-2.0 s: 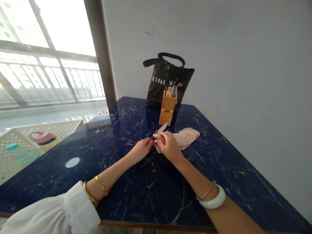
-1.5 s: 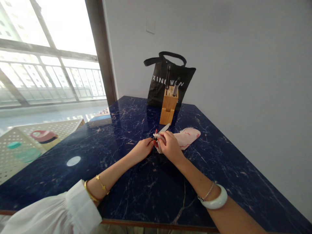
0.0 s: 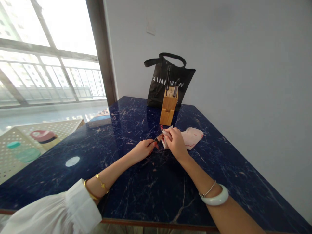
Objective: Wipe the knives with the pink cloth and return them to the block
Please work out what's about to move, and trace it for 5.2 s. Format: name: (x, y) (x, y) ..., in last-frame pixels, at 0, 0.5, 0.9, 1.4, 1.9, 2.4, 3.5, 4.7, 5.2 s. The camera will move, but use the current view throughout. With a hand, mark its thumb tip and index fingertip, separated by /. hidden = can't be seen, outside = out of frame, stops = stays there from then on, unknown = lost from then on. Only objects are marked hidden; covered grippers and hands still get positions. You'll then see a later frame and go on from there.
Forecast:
small black-handled knife: (160, 137) (160, 137) (161, 136) (159, 138) (159, 135) (160, 131) (161, 132) (158, 138) (162, 137)
right hand: (167, 135)/(164, 132) (167, 135)/(164, 131) (163, 139)/(157, 133) (165, 137)/(160, 132) (169, 134)/(168, 128) (162, 140)/(160, 137) (178, 128)/(178, 128) (160, 140)/(156, 138) (176, 129)/(176, 126)

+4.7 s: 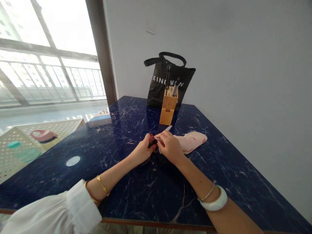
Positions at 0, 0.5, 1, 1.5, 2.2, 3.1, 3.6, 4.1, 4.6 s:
left hand: (157, 144)/(155, 142) (159, 144)/(156, 144) (159, 142)/(154, 141) (158, 142)/(154, 141) (158, 141)/(154, 140) (153, 139)/(157, 136) (146, 127)/(160, 134) (157, 142)/(161, 134) (143, 128)/(156, 133)
right hand: (160, 140)/(156, 138) (176, 129)/(176, 126) (171, 132)/(169, 130) (162, 139)/(160, 138) (162, 139)/(160, 137) (157, 140)/(154, 138) (159, 139)/(155, 137) (162, 136)/(158, 133) (152, 146)/(147, 144)

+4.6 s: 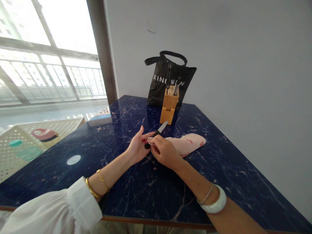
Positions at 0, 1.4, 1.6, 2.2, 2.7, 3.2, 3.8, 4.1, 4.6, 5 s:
left hand: (144, 127)/(157, 133) (149, 131)/(156, 129) (149, 130)/(157, 129) (154, 137)/(157, 130) (154, 137)/(158, 130) (142, 126)/(155, 129) (155, 137)/(158, 127) (156, 141)/(154, 125) (155, 144)/(156, 125) (145, 128)/(155, 127)
right hand: (153, 145)/(148, 143) (154, 144)/(150, 141) (156, 141)/(151, 137) (161, 136)/(157, 133) (161, 136)/(157, 134) (150, 148)/(145, 145) (161, 136)/(157, 132) (158, 140)/(153, 137) (164, 135)/(161, 131) (155, 141)/(151, 136)

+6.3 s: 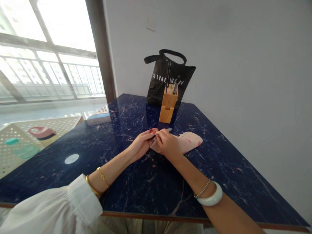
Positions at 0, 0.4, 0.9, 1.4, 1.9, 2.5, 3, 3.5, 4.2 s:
small black-handled knife: (162, 131) (152, 123) (157, 129) (206, 78) (180, 79) hidden hidden hidden hidden
pink cloth: (185, 142) (186, 142) (174, 143) (174, 143) (174, 143) (172, 144) (173, 144) (169, 133) (168, 133)
left hand: (154, 133)/(158, 130) (147, 127)/(150, 119) (158, 138)/(157, 117) (152, 136)/(155, 131) (152, 137)/(156, 131) (155, 138)/(155, 136) (153, 144)/(155, 134) (149, 129)/(148, 121) (147, 131)/(148, 122)
right hand: (157, 135)/(154, 133) (160, 135)/(158, 131) (163, 127)/(162, 125) (199, 78)/(199, 80) (179, 79)/(180, 81) (188, 132)/(187, 130) (195, 136)/(194, 134) (191, 130)/(191, 125) (187, 133)/(187, 131)

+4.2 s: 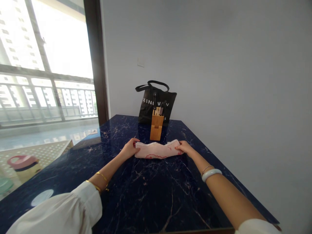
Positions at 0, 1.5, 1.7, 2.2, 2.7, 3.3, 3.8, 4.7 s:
pink cloth: (157, 150) (162, 159) (162, 161) (161, 165) (163, 169) (162, 169) (162, 170) (161, 158)
left hand: (138, 149)/(139, 141) (135, 168)/(141, 164) (134, 173)/(141, 168) (131, 183)/(141, 178) (143, 185)/(144, 174) (136, 184)/(144, 177) (130, 194)/(138, 185) (136, 155)/(140, 148)
right hand: (176, 149)/(175, 146) (191, 159)/(190, 157) (192, 164)/(191, 163) (195, 173)/(193, 170) (193, 167)/(189, 168) (192, 168)/(191, 169) (199, 188)/(195, 182) (186, 151)/(185, 151)

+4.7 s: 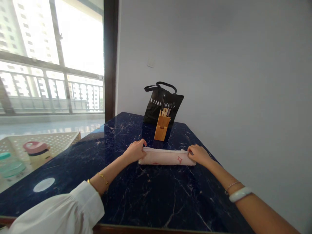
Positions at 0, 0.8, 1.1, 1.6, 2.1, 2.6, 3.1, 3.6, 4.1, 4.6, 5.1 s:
pink cloth: (166, 157) (162, 156) (161, 155) (161, 156) (163, 156) (170, 157) (168, 154) (153, 155) (144, 155) (157, 154) (181, 144)
wooden knife block: (162, 126) (162, 124) (162, 122) (171, 124) (184, 128) stops
left hand: (142, 152)/(146, 146) (140, 150)/(144, 148) (140, 150)/(144, 148) (141, 153)/(145, 151) (142, 153)/(145, 152) (158, 160)/(162, 159) (161, 166)/(165, 162) (146, 150)/(147, 157) (138, 144)/(141, 146) (144, 149)/(145, 153) (146, 153)/(152, 152)
right hand: (190, 154)/(189, 154) (158, 130)/(172, 125) (155, 126)/(170, 124) (165, 129)/(179, 126) (179, 132)/(194, 128) (189, 153)/(193, 159) (186, 146)/(187, 144) (154, 145)/(153, 137) (140, 155)/(145, 149) (166, 160)/(164, 160) (185, 151)/(180, 145)

